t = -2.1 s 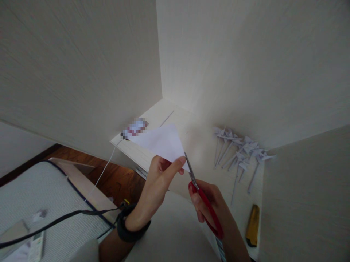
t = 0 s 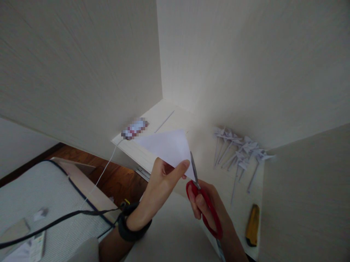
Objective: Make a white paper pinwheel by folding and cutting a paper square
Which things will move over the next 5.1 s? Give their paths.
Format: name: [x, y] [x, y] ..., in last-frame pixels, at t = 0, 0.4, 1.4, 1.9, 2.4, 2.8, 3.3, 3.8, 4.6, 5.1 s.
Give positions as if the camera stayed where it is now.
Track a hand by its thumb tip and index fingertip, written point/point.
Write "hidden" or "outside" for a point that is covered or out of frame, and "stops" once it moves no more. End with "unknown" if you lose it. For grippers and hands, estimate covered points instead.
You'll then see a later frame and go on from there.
white paper square: [171, 148] [174, 150] [173, 149] [174, 151] [171, 152] [162, 154] [154, 150] [152, 150] [152, 152] [147, 156]
red-handled scissors: [199, 188] [198, 188] [198, 186] [197, 187] [194, 188] [188, 188] [180, 181] [178, 180] [177, 181] [175, 184]
left hand: [186, 159]/[178, 162] [188, 161]/[182, 163] [187, 163]/[180, 164] [189, 163]/[184, 166] [185, 162]/[182, 162] [177, 162]/[171, 162] [169, 157]/[163, 158] [167, 156]/[161, 156] [166, 157]/[162, 154] [161, 157]/[159, 155]
right hand: [196, 193]/[191, 203] [195, 189]/[192, 203] [194, 187]/[189, 198] [198, 189]/[188, 202] [192, 192]/[189, 201] [184, 190]/[181, 202] [175, 182]/[176, 200] [170, 181]/[173, 195] [169, 183]/[173, 198] [167, 188]/[171, 202]

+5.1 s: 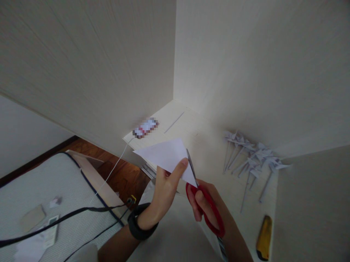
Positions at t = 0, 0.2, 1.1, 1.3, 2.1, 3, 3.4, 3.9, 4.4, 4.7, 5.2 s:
white paper square: [168, 156] [168, 155] [167, 155] [167, 155] [164, 157] [165, 156] [165, 156] [163, 158] stops
red-handled scissors: [198, 187] [197, 187] [197, 188] [196, 188] [194, 186] [185, 185] stops
left hand: [182, 158]/[178, 156] [183, 158]/[178, 155] [184, 158]/[178, 157] [183, 159]/[176, 159] [178, 155]/[174, 155] [176, 153]/[172, 155] [177, 155]/[171, 163] [176, 155]/[171, 159] [174, 157]/[171, 160] [173, 157]/[169, 164] [174, 157]/[170, 160]
right hand: [194, 190]/[192, 204] [196, 190]/[193, 208] [193, 189]/[192, 205] [190, 189]/[188, 202] [187, 190]/[189, 203] [187, 202]/[179, 200] [187, 198]/[180, 201] [183, 193]/[182, 199] [177, 188]/[181, 202] [178, 188]/[180, 202] [179, 190]/[178, 201]

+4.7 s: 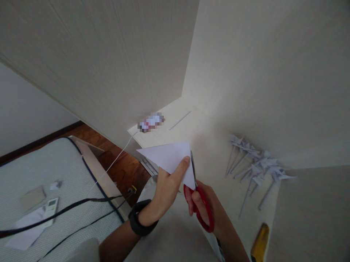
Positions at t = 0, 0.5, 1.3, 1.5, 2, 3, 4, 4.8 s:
white paper square: [172, 157] [173, 157] [178, 159] [179, 159] [181, 161] [183, 163] [201, 160] [200, 149]
red-handled scissors: [196, 187] [198, 189] [203, 190] [201, 189] [200, 194] [203, 192] [222, 180] [244, 179]
left hand: [186, 157]/[180, 163] [188, 157]/[182, 159] [190, 155]/[184, 151] [194, 154]/[186, 152] [195, 156]/[187, 156] [197, 158]/[188, 157] [201, 164]/[201, 153] [197, 159]/[192, 164]
right hand: [191, 190]/[189, 204] [194, 193]/[187, 203] [198, 194]/[195, 201] [195, 201]/[194, 200] [203, 218]/[190, 207] [200, 196]/[193, 202] [221, 178]/[219, 176] [236, 177]/[239, 174]

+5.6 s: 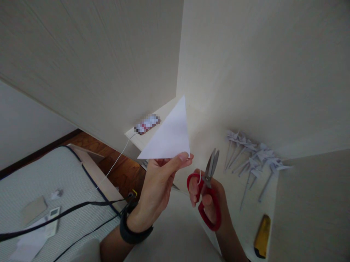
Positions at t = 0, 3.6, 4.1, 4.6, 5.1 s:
white paper square: [171, 137] hidden [170, 146] [171, 146] [179, 150]
red-handled scissors: [206, 183] [192, 181] [192, 180] [196, 177] [218, 154]
right hand: [208, 198]/[197, 196] [179, 182]/[181, 192] [179, 181]/[181, 192] [185, 179]/[186, 194] [195, 159]/[196, 162]

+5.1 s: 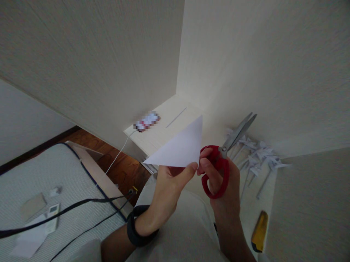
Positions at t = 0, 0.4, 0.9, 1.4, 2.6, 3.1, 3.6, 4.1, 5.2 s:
white paper square: [182, 148] [183, 149] [186, 148] [188, 145] [200, 157] [196, 160] [197, 160] [204, 163] [198, 162]
red-handled scissors: [222, 153] [220, 153] [219, 154] [222, 155] [240, 154] [242, 150] [246, 152] [232, 155] [232, 157]
left hand: [197, 161]/[193, 151] [199, 161]/[198, 157] [201, 158]/[201, 168] [199, 156]/[197, 157] [172, 148]/[196, 147] [197, 157]/[193, 158] [203, 159]/[197, 155] [207, 164]/[200, 148] [198, 157]/[197, 156]
right hand: [198, 158]/[200, 161] [199, 157]/[201, 161] [199, 157]/[202, 168] [204, 157]/[203, 159] [207, 160]/[221, 159] [223, 152]/[227, 151] [227, 151]/[231, 150] [214, 163]/[220, 161] [214, 166]/[220, 163]

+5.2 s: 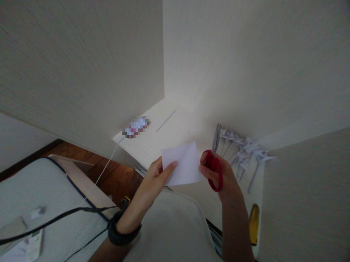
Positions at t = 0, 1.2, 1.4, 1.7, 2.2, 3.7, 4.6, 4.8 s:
white paper square: [181, 164] [180, 160] [179, 162] [180, 165] [180, 162] [174, 154] [186, 164] [186, 165]
red-handled scissors: [213, 156] [209, 154] [201, 161] [200, 164] [200, 168] [195, 178] stops
left hand: [180, 160]/[181, 158] [178, 161]/[177, 154] [179, 162]/[177, 155] [181, 163]/[178, 156] [181, 160]/[177, 154] [174, 155]/[171, 150] [183, 163]/[180, 156] [182, 164]/[180, 159]
right hand: [197, 167]/[202, 163] [199, 156]/[200, 157] [196, 159]/[198, 158] [192, 165]/[193, 160] [193, 163]/[195, 158] [182, 153]/[181, 149] [189, 160]/[193, 160] [188, 161]/[192, 159]

